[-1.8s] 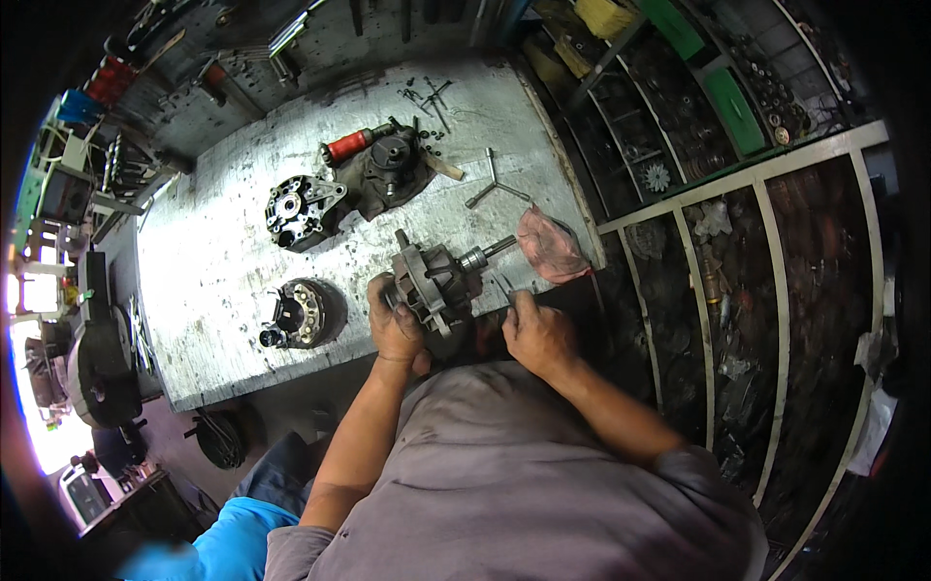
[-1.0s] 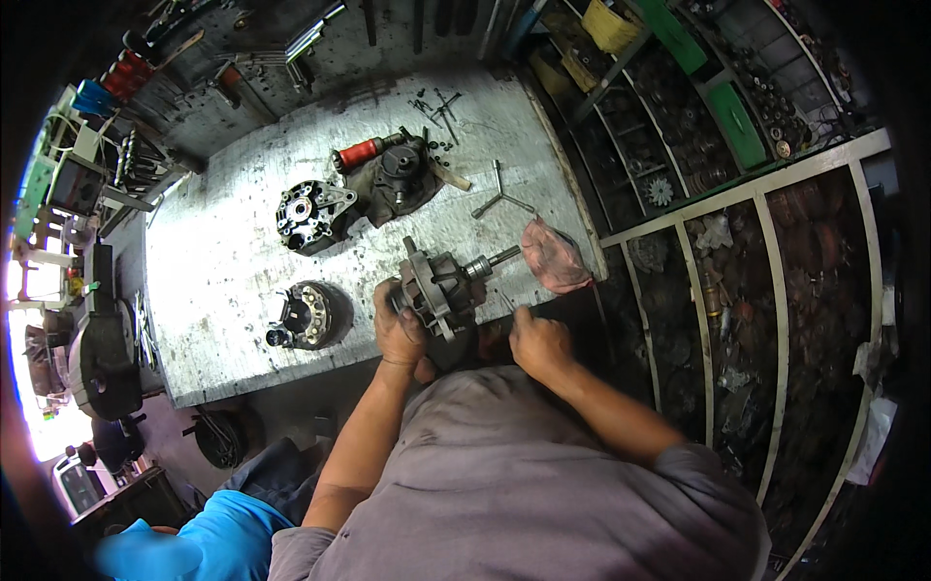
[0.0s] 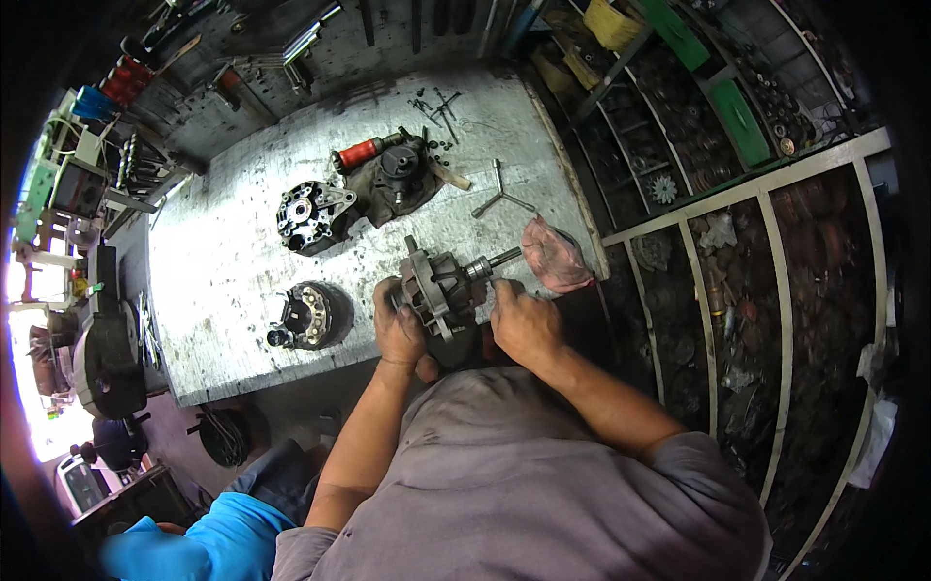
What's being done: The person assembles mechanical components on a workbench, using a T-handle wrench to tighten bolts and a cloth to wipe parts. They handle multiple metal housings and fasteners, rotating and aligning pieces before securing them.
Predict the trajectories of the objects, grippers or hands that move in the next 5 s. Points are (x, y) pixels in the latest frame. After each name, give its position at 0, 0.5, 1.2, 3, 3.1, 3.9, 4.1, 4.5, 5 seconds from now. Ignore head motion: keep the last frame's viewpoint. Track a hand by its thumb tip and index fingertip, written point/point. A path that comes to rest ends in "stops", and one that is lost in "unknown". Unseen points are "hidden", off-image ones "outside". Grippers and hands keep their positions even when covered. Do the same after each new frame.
alternator front housing with rotor shaft: (444, 288) (439, 285) (435, 279) (439, 281) (437, 282) (420, 282) (419, 282) (411, 289) (413, 288)
thin metal scraper blade: (495, 283) (497, 283) (498, 278) (511, 281) (509, 281) (488, 263) (488, 258) (510, 276) (487, 262)
left hand: (408, 303)/(392, 277) (390, 279)/(390, 279) (389, 273)/(411, 281) (402, 277)/(394, 283) (397, 276)/(394, 285) (378, 284)/(404, 278) (379, 284)/(403, 287) (372, 291)/(396, 280) (374, 293)/(397, 286)
right hand: (496, 306)/(500, 282) (498, 310)/(498, 283) (492, 307)/(494, 280) (496, 305)/(497, 290) (497, 309)/(499, 293) (480, 287)/(479, 264) (479, 280)/(478, 261) (499, 297)/(496, 277) (481, 289)/(479, 266)

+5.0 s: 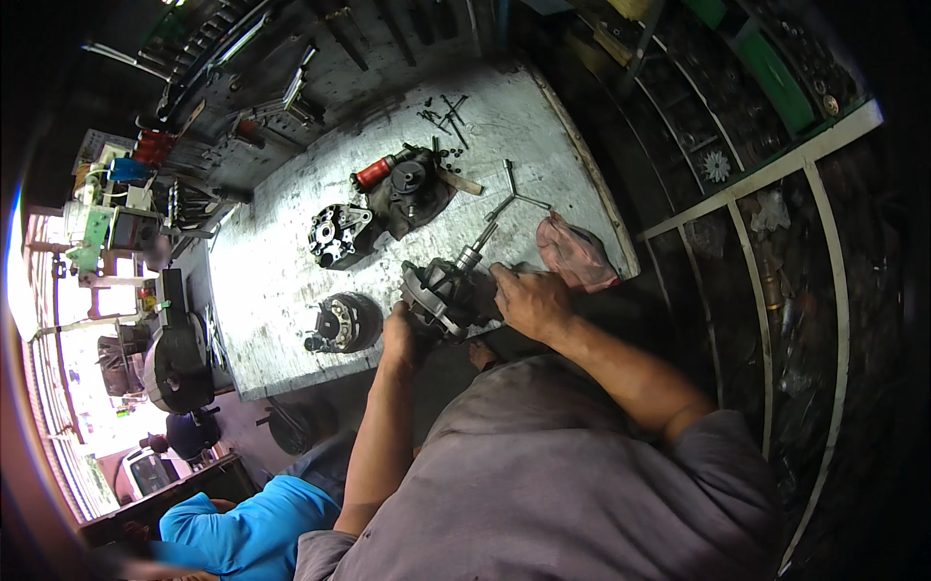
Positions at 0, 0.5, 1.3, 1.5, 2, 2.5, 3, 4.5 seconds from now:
alternator front housing with rotor shaft: (442, 292) (443, 290) (442, 291) (441, 290) (441, 292) (450, 290) (440, 292) (448, 274)
pink cloth: (575, 254) (575, 254) (547, 238) (549, 236) (469, 243) (475, 238) (562, 215) (562, 215)
thin metal scraper blade: (487, 270) (485, 259) (539, 200) (522, 186) stops
left hand: (404, 299)/(428, 291) (407, 297)/(431, 293) (405, 296)/(431, 292) (405, 294)/(432, 293) (408, 296)/(434, 291) (415, 292)/(439, 297) (406, 297)/(433, 296) (421, 360)/(421, 354)
right hand: (499, 293)/(496, 270) (494, 284)/(496, 269) (536, 231)/(546, 203) (546, 247)/(556, 202) (484, 257)/(469, 229) (458, 226)/(486, 234) (517, 255)/(525, 227) (512, 276)/(514, 237)

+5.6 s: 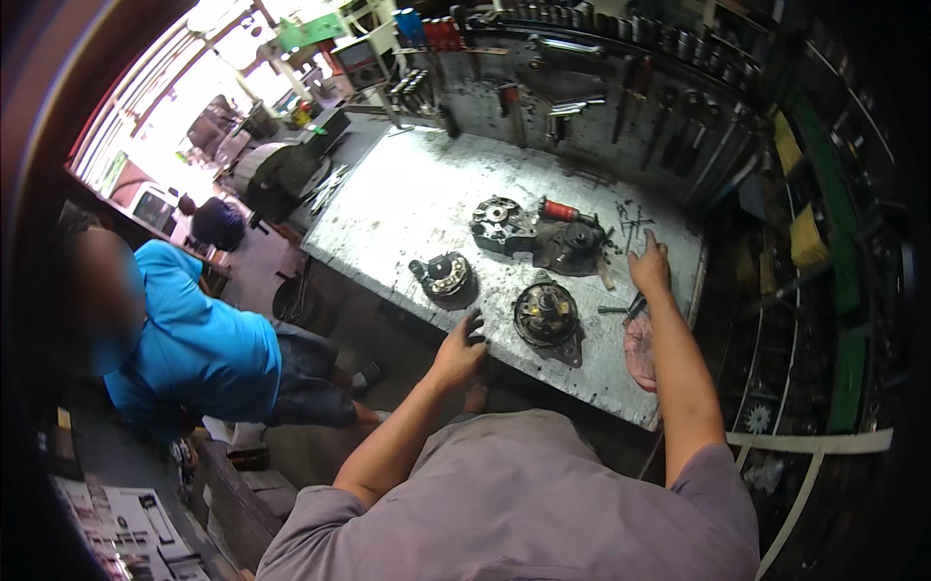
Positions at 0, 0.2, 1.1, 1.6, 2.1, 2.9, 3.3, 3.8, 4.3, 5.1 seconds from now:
silver alternator rear cover: (500, 225) (500, 225) (500, 225) (518, 229) (493, 190) (447, 270) (453, 277) stops
left hand: (483, 346)/(478, 310) (417, 381)/(409, 358) (396, 255)/(403, 243) (361, 301)/(363, 287) (375, 241)/(381, 227) (417, 259)/(431, 258) (425, 267)/(436, 267) (430, 262)/(441, 265) stops
right hand: (631, 257)/(648, 234) (625, 244)/(638, 222) (529, 261)/(543, 248) (539, 230)/(560, 241) (517, 222)/(522, 208) (451, 298)/(466, 294) (460, 304)/(473, 301) (462, 304)/(474, 304) (465, 305)/(478, 307) (478, 303)/(491, 316)

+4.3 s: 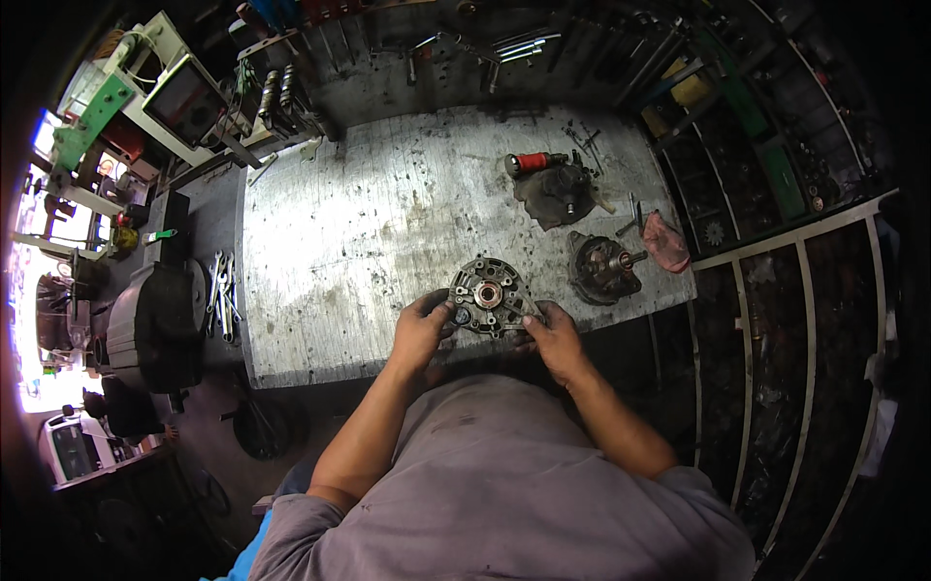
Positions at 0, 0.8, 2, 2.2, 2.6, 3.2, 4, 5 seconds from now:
silver alternator rear cover: (489, 296) (488, 298) (477, 286) (477, 286) (477, 286) (477, 286) (461, 292) (472, 290)
left hand: (451, 303)/(449, 296) (447, 300)/(448, 295) (380, 319)/(382, 309) (397, 351)/(386, 341) (422, 367)/(400, 360) (464, 310)/(461, 298) (431, 282)/(424, 281) (423, 318)/(420, 304)
right hand: (522, 317)/(522, 308) (524, 304)/(530, 306) (623, 183)/(621, 178) (584, 171)/(585, 167) (604, 154)/(605, 147) (510, 330)/(496, 308) (596, 190)/(594, 182) (497, 270)/(495, 260)

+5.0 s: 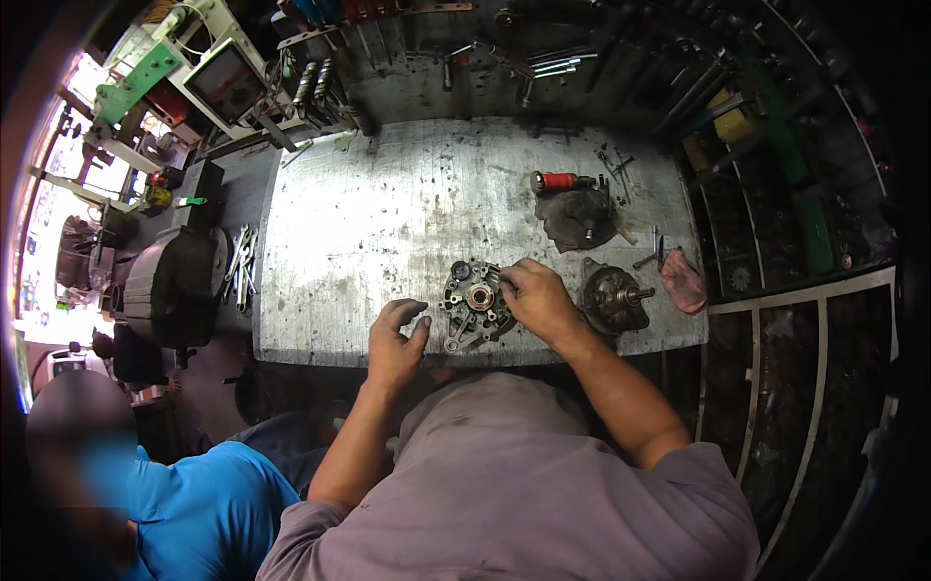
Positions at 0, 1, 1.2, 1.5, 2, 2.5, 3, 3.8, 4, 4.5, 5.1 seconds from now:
silver alternator rear cover: (477, 301) (486, 288) (483, 294) (491, 287) (477, 297) (477, 304) (474, 310) (471, 301) (472, 302) (477, 300) (490, 295)
left hand: (425, 320)/(424, 307) (489, 292)/(486, 275) (485, 298)/(481, 277) (494, 292)/(487, 256) (451, 320)/(434, 277) (410, 328)/(405, 298) (456, 274)/(455, 259) (455, 279)/(455, 268) (458, 276)/(457, 265) (455, 278)/(460, 256) (485, 318)/(483, 299)
right hand: (505, 285)/(504, 275) (658, 212)/(655, 201) (622, 204)/(619, 196) (630, 199)/(629, 193) (533, 281)/(528, 266) (485, 267)/(488, 262) (472, 269)/(483, 264) (613, 206)/(616, 201) (657, 200)/(659, 194) (505, 317)/(502, 303) (518, 328)/(524, 312)

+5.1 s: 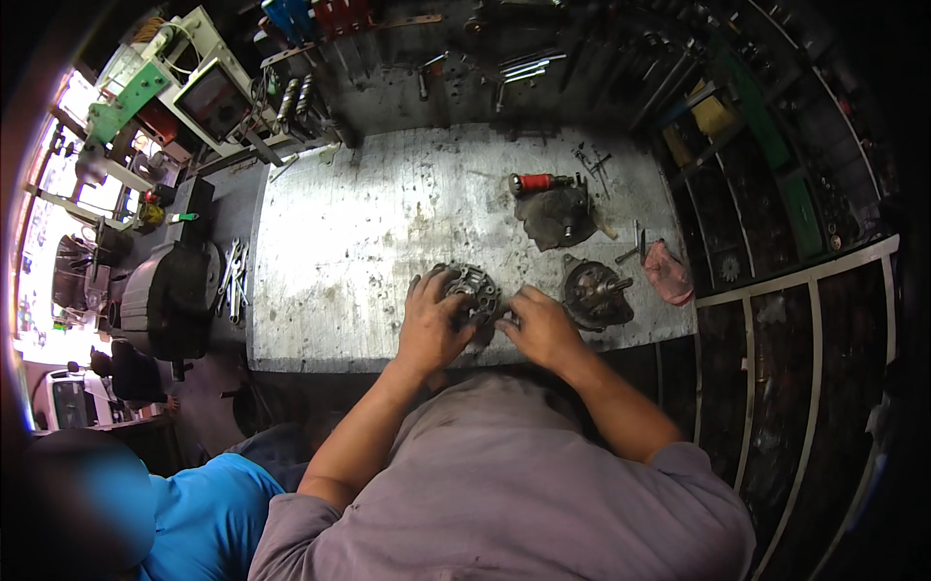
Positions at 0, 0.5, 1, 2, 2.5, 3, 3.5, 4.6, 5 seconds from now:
silver alternator rear cover: (471, 295) (465, 291) (467, 291) (461, 295) (456, 298) (453, 299) (457, 293) (453, 299) (455, 304)
left hand: (468, 318)/(466, 299) (478, 312)/(473, 304) (472, 321)/(471, 306) (451, 340)/(453, 318) (453, 327)/(452, 318) (450, 330)/(424, 301) (409, 331)/(398, 303) (432, 317)/(427, 312) (429, 320)/(419, 315)
right hand: (500, 326)/(506, 310) (610, 202)/(608, 192) (616, 183)/(618, 178) (463, 335)/(464, 306) (607, 206)/(605, 194) (609, 197)/(608, 189) (450, 322)/(451, 313) (618, 205)/(617, 197) (592, 215)/(590, 206)

